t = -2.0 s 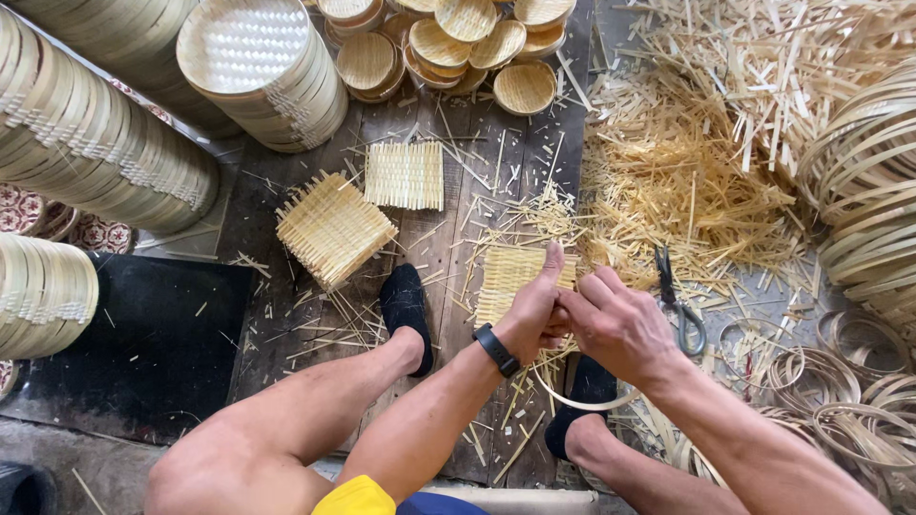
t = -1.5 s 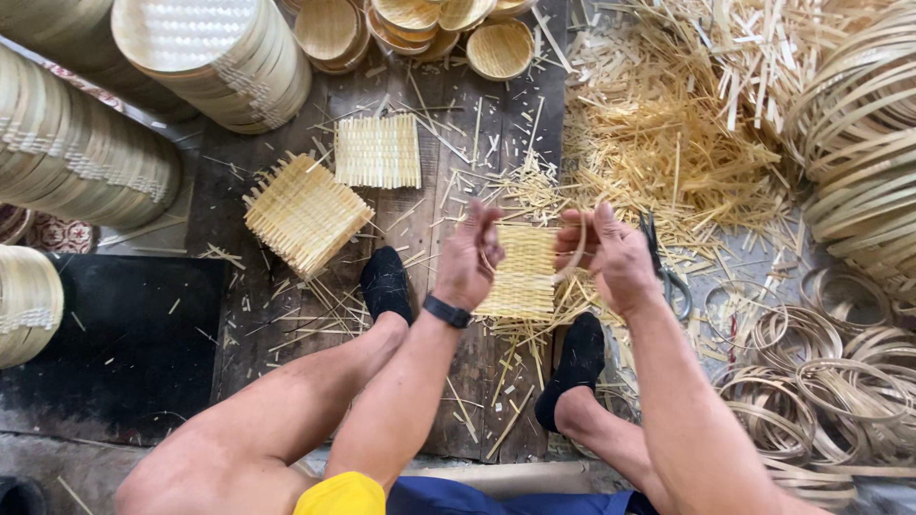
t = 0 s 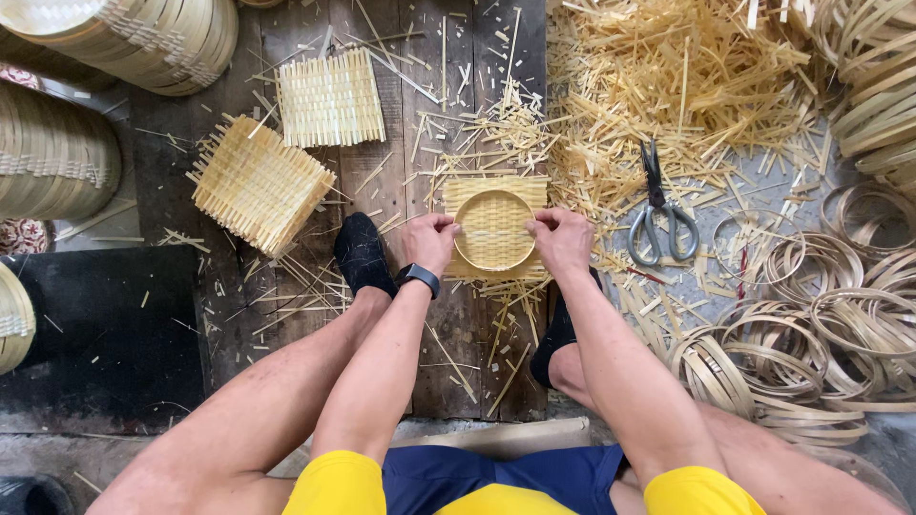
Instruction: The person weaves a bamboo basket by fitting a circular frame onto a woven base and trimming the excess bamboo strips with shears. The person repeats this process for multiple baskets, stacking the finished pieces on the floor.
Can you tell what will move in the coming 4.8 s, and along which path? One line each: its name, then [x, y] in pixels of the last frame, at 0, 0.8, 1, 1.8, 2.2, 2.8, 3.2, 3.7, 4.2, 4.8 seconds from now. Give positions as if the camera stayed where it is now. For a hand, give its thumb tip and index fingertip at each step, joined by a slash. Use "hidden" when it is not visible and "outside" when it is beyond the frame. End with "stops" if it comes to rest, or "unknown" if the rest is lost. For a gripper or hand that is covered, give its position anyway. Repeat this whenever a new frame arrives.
woven bamboo mat: [495, 227] [495, 227] [495, 227] [510, 227] [510, 233] [504, 237] [501, 248] [520, 197] [527, 205] [520, 201]
round wooden mold with handle: hidden hidden hidden hidden hidden hidden [480, 213] [498, 211] [512, 224] [507, 223]
large metal shears: [658, 209] [658, 209] [658, 209] [658, 209] [658, 209] [658, 209] [663, 210] [650, 222] [576, 226] [590, 223]
left hand: [459, 220]/[454, 213] [461, 225]/[454, 215] [459, 220]/[457, 213] [501, 195]/[504, 191] [498, 185]/[497, 183] [504, 201]/[502, 181] [471, 252]/[478, 249] [518, 241]/[511, 208] [525, 253]/[501, 201] [517, 253]/[499, 198]
right hand: [528, 222]/[538, 214] [527, 220]/[536, 215] [527, 223]/[535, 216] [486, 261]/[486, 275] [516, 214]/[523, 221] [528, 198]/[537, 203] [653, 232]/[664, 231] [624, 264]/[642, 251] [580, 263]/[607, 242] [599, 248]/[611, 242]

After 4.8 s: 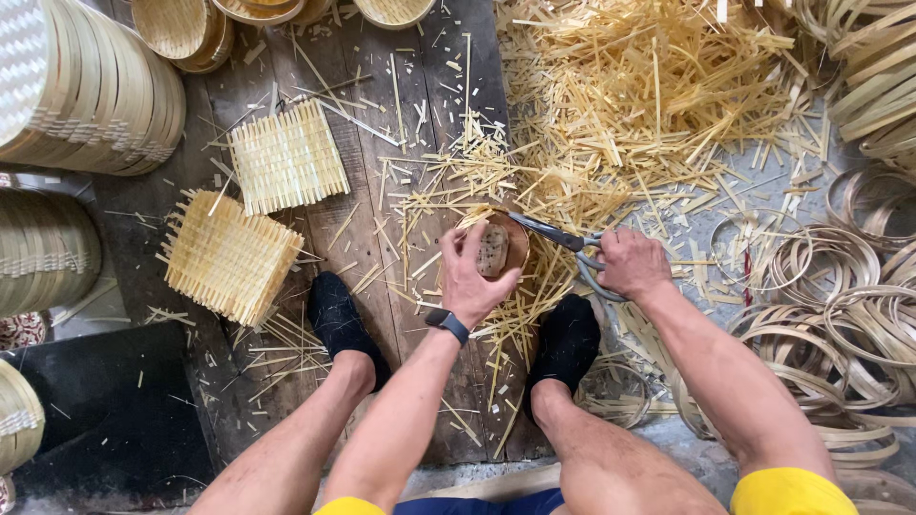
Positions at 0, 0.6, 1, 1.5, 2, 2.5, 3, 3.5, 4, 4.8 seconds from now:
woven bamboo mat: [491, 246] [491, 255] [490, 255] [489, 253] [494, 255] [491, 253] [493, 255] [492, 253] [494, 257] [498, 277]
round wooden mold with handle: [492, 248] [492, 252] [491, 255] [492, 253] [497, 253] [492, 253] [494, 255] [492, 254] [494, 257] [497, 278]
large metal shears: [575, 245] [574, 244] [573, 248] [565, 243] [560, 244] [572, 240] [565, 248] [570, 242] [586, 243] [626, 226]
left hand: [507, 276]/[480, 224] [498, 271]/[484, 229] [513, 279]/[498, 237] [512, 279]/[516, 244] [502, 288]/[523, 266] [503, 280]/[485, 231] [492, 284]/[500, 239] [491, 284]/[504, 248] [485, 288]/[513, 266] [478, 238]/[477, 231]
right hand: [594, 256]/[606, 248] [581, 266]/[612, 238] [584, 266]/[609, 245] [581, 261]/[602, 241] [582, 265]/[605, 240] [583, 259]/[611, 238] [587, 264]/[608, 254] [584, 261]/[611, 251] [614, 258]/[626, 258] [525, 256]/[526, 254]

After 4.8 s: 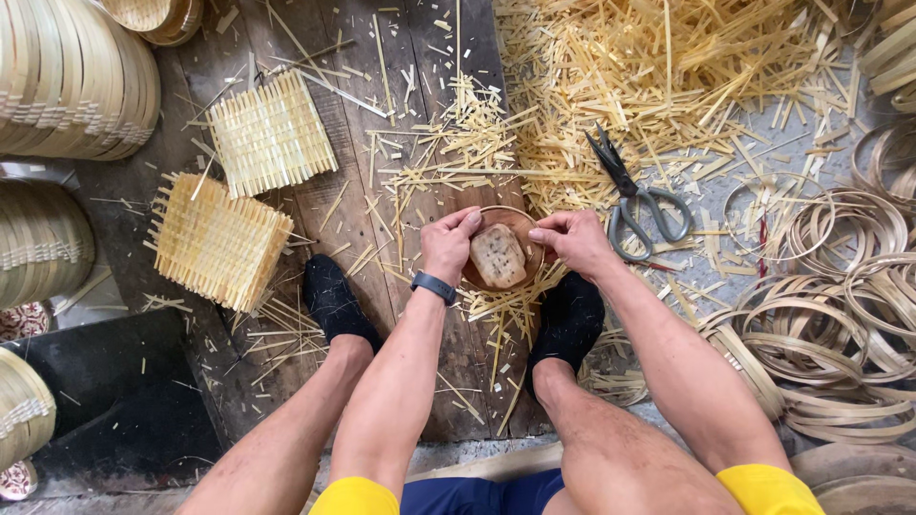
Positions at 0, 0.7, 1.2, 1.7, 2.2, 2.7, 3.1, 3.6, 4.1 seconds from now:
thin bamboo ring: [499, 248] [495, 245] [493, 226] outside hidden hidden hidden hidden hidden
woven bamboo mat: [499, 253] [494, 246] [492, 227] outside hidden hidden hidden hidden hidden
woven bamboo mat: [272, 133] [272, 133] [272, 133] [272, 133] [272, 133] [355, 116] [473, 220] stops
round wooden mold with handle: [498, 255] [493, 243] [517, 244] [553, 234] [490, 217] [485, 221] hidden hidden hidden
left hand: [478, 213]/[477, 206] [467, 251]/[476, 247] [474, 225]/[481, 216] [401, 161]/[417, 163] [395, 176]/[396, 175] [358, 165]/[364, 165] [435, 236]/[431, 231] [424, 235]/[418, 227] [380, 215]/[363, 201]
right hand: [527, 231]/[528, 229] [524, 241]/[528, 247] [517, 265]/[533, 240] [568, 240]/[563, 230] [516, 234]/[510, 235] [543, 235]/[531, 238] [511, 222]/[519, 216] [533, 206]/[538, 203] [707, 227]/[706, 224]

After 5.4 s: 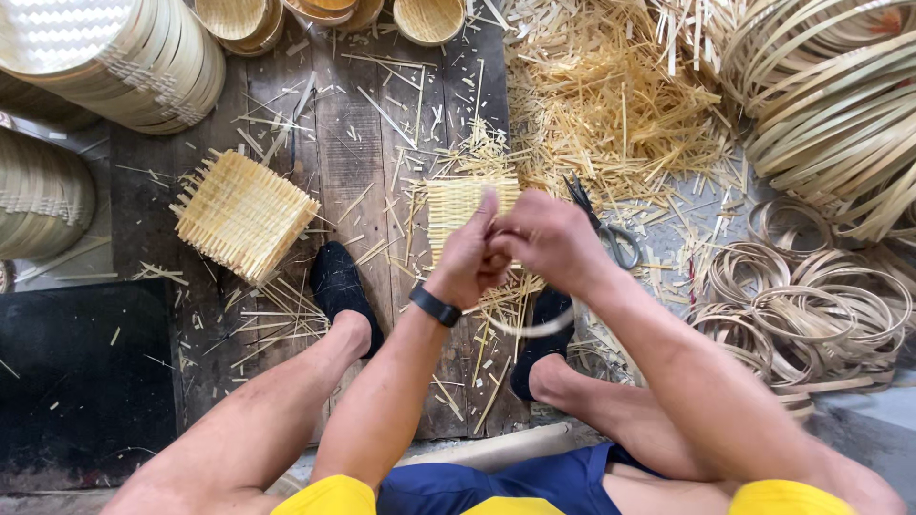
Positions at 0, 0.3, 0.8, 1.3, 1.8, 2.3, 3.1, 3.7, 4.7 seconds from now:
woven bamboo mat: [467, 212] [467, 212] [467, 212] [467, 212] [467, 212] [467, 212] [485, 220] [480, 225] [477, 244]
thin bamboo ring: [527, 289] [487, 244] [485, 263] [475, 237] [468, 235] [471, 239] [474, 245] [472, 245] hidden
left hand: [476, 191]/[486, 238] [430, 187]/[442, 198] [453, 196]/[445, 214] [439, 231]/[435, 225] [433, 234]/[428, 229] [440, 238]/[430, 232] [483, 204]/[485, 196] [482, 201]/[477, 204] [453, 271]/[457, 267]
right hand: [496, 239]/[494, 227] [547, 180]/[520, 202] [515, 202]/[530, 239] [507, 231]/[513, 224] [501, 225]/[506, 221] [503, 229]/[508, 224] [464, 268]/[459, 295] [495, 214]/[502, 226] [594, 266]/[610, 246]

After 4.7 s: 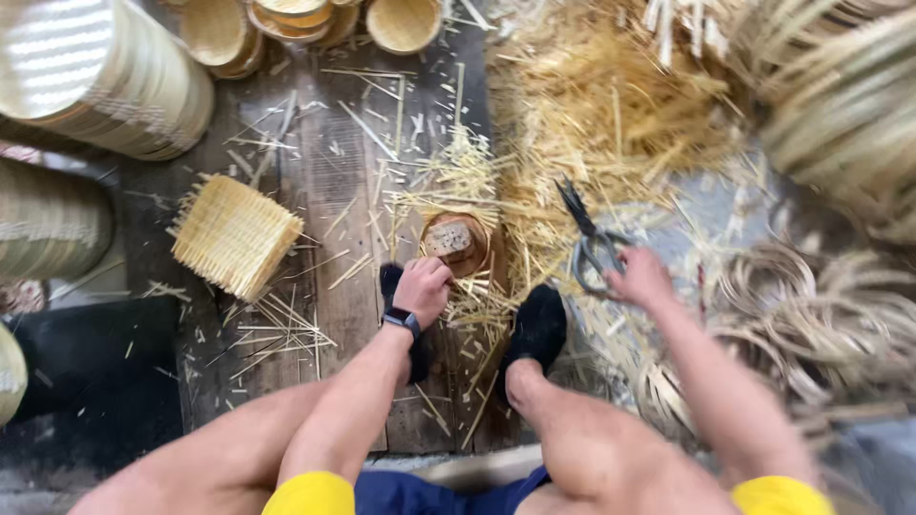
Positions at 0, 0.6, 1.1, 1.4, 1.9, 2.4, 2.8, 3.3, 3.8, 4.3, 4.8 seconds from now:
round wooden mold with handle: [454, 242] [473, 255] [473, 259] stops
large metal shears: [591, 239] [587, 289] [543, 258] [537, 252] [545, 252] [542, 250] [543, 251] [534, 247] [531, 246] [540, 249] [541, 251]
left hand: [449, 278]/[453, 274] [484, 280]/[491, 240] [482, 279]/[468, 229] [473, 283]/[480, 231] [481, 276]/[462, 231] [463, 279]/[474, 240] [488, 281]/[479, 247] [485, 286]/[478, 237] [473, 277]/[470, 232] [471, 286]/[481, 246] [473, 292]/[491, 267]
right hand: [598, 269]/[616, 247] [569, 300]/[597, 295] [558, 267]/[576, 262] [557, 259]/[576, 256] [563, 266]/[576, 256] [555, 261]/[573, 251] [557, 264]/[577, 253] [550, 268]/[576, 253] [555, 270]/[571, 255] [550, 271]/[576, 264] [570, 266]/[578, 260]

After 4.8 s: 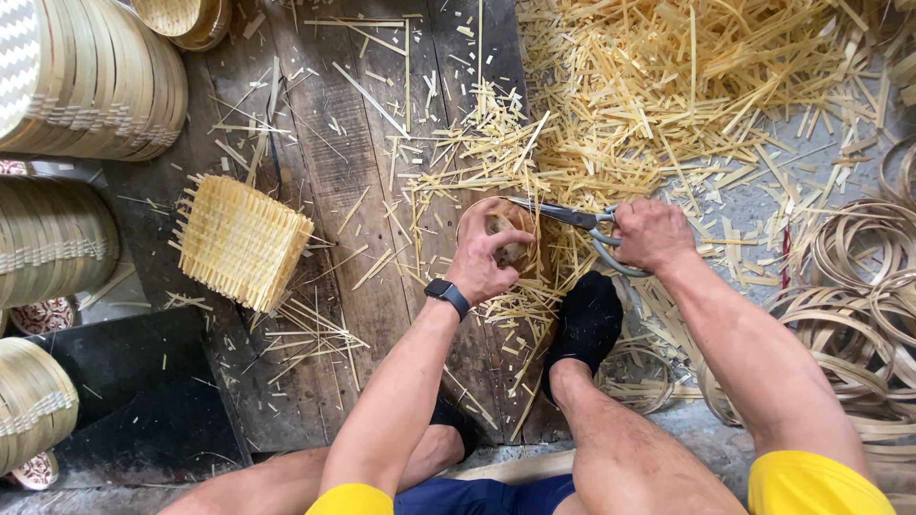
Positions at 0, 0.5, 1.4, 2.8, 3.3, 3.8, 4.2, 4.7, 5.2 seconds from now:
woven bamboo mat: [498, 233] [501, 237] [510, 254] [512, 241] [397, 112] hidden hidden hidden hidden
thin bamboo ring: hidden hidden [510, 248] [512, 242] [397, 112] hidden hidden hidden hidden
round wooden mold with handle: [501, 235] [501, 237] [509, 258] [527, 258] [558, 252] [506, 250] [506, 233] [506, 233] hidden
large metal shears: [585, 220] [578, 225] [669, 198] stops
woven bamboo mat: [243, 242] [243, 242] [243, 242] [243, 242] [243, 242] [243, 242] [246, 229] [265, 181] [490, 240]
left hand: [509, 270]/[528, 243] [507, 270]/[529, 256] [498, 215]/[498, 211] [510, 236]/[505, 222] [377, 155]/[383, 148] [487, 234]/[475, 222] [317, 249]/[265, 224] [328, 233]/[319, 213] [463, 243]/[451, 232]
right hand: [617, 228]/[626, 220] [605, 228]/[623, 227] [537, 241]/[541, 237] [508, 266]/[532, 249] [571, 256]/[572, 240] [539, 233]/[533, 235] [548, 243]/[544, 251] [567, 229]/[553, 228] [529, 237]/[540, 232]

